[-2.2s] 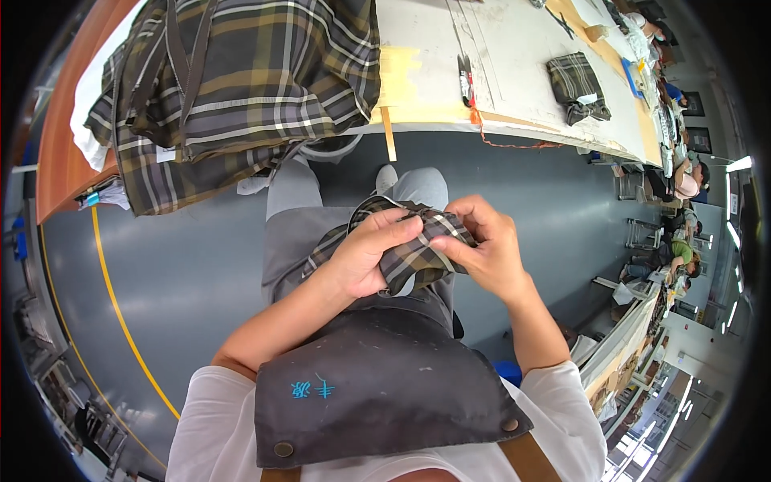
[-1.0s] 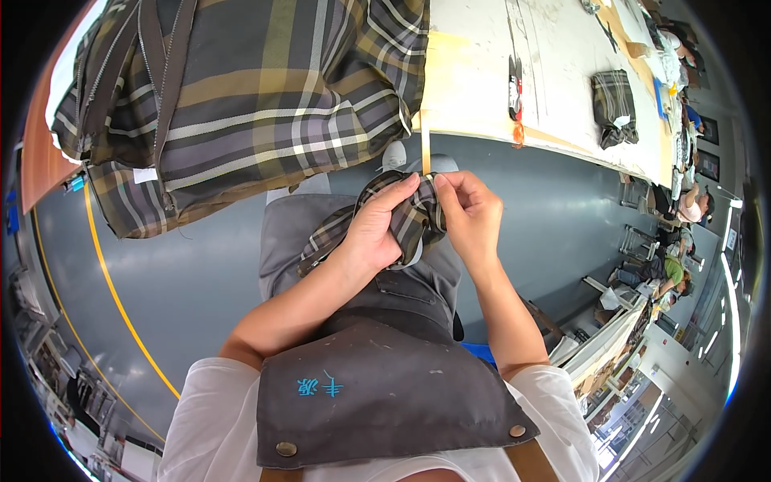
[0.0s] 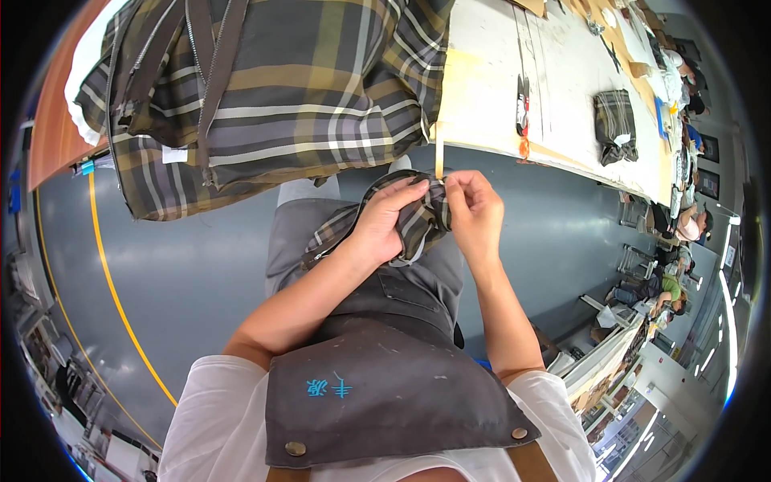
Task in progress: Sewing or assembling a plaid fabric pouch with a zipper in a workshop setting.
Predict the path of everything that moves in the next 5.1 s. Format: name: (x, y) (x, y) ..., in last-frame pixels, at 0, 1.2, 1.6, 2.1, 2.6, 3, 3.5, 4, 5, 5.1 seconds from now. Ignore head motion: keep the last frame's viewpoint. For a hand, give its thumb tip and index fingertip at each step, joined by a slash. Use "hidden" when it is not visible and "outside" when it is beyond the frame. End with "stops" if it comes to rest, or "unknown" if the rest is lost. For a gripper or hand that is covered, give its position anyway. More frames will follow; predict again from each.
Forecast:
small plaid fabric pouch: (410, 219) (420, 200) (420, 210) (426, 208) (437, 215) (432, 213) (433, 214) (427, 213) (435, 210) (435, 210)
left hand: (422, 184)/(429, 181) (428, 150)/(427, 148) (425, 154)/(431, 160) (424, 150)/(434, 160) (417, 148)/(425, 153) (414, 151)/(423, 153) (418, 151)/(424, 153) (418, 149)/(425, 151) (427, 171)/(422, 165) (427, 169)/(422, 164)
right hand: (449, 179)/(449, 183) (457, 196)/(460, 193) (443, 202)/(449, 196) (431, 213)/(442, 215) (433, 160)/(437, 151) (428, 162)/(435, 148) (436, 167)/(442, 153) (436, 166)/(443, 154) (440, 168)/(444, 162) (440, 167)/(443, 162)

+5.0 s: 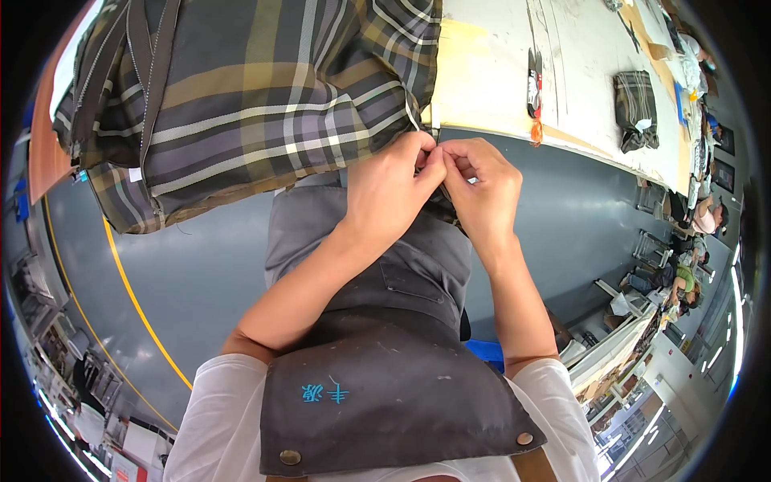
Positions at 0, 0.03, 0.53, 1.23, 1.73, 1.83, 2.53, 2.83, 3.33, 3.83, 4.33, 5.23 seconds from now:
small plaid fabric pouch: (438, 202) (438, 203) (437, 199) (437, 196) (439, 189) (442, 191) (439, 190) (429, 184) (429, 187) (441, 191) (427, 185) (442, 207)
red-handled thread snips on orange cord: (534, 83) (534, 83) (534, 83) (534, 83) (534, 83) (534, 83) (541, 129) (473, 198) (470, 181) (524, 107) (538, 77) (538, 77)
left hand: (431, 158)/(424, 151) (430, 157)/(424, 151) (426, 154)/(424, 150) (435, 144)/(425, 146) (430, 143)/(424, 146) (428, 141)/(425, 143) (413, 156)/(399, 135) (412, 156)/(403, 135) (414, 155)/(407, 139) (406, 158)/(390, 153) (424, 145)/(434, 146) (423, 134)/(435, 140)
right hand: (445, 155)/(449, 149) (444, 154)/(448, 149) (445, 146)/(450, 137) (443, 145)/(446, 138) (448, 138)/(449, 136) (448, 142)/(450, 137) (544, 113)/(530, 119) (480, 177)/(458, 216) (472, 145)/(452, 187) (530, 99)/(509, 106) (432, 208)/(451, 199) (449, 157)/(453, 149)

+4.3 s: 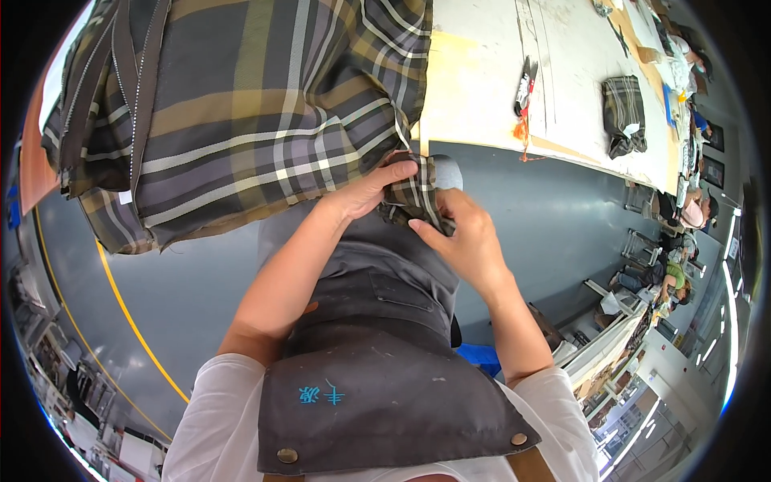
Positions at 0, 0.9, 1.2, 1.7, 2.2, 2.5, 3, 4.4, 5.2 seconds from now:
small plaid fabric pouch: (414, 196) (430, 219) (430, 221) (428, 220) (423, 215) (421, 215) (427, 217) (430, 218) (416, 226)
right hand: (420, 219)/(439, 210) (437, 170)/(440, 161) (434, 164)/(436, 155) (432, 153)/(437, 153) (432, 145)/(437, 153) (431, 141)/(435, 149) (437, 141)/(437, 148) (425, 150)/(432, 145) (412, 219)/(424, 171)

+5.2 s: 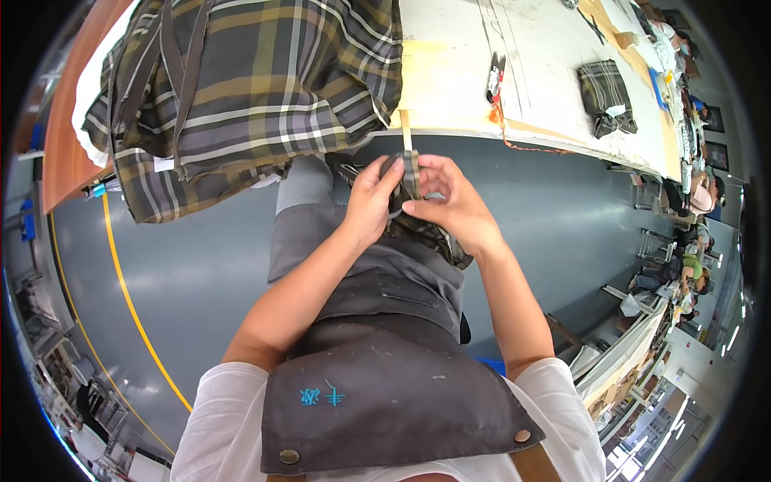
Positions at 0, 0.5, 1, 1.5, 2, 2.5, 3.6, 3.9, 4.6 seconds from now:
small plaid fabric pouch: (413, 214) (419, 266) (454, 313) (447, 312) (442, 314) (448, 314) (453, 315) (469, 321) (463, 320)
left hand: (400, 162)/(407, 161) (385, 281)/(403, 277) (396, 327)/(403, 339) (412, 344)/(420, 355) (403, 349)/(420, 356) (397, 345)/(409, 344) (407, 314)/(410, 314) (422, 312)/(439, 309) (434, 314)/(426, 308)
right hand: (407, 206)/(416, 164) (437, 291)/(436, 288) (458, 335)/(460, 343) (451, 334)/(461, 333) (450, 341)/(453, 344) (456, 333)/(458, 344) (488, 307)/(484, 315) (501, 300)/(491, 290) (473, 315)/(471, 307)

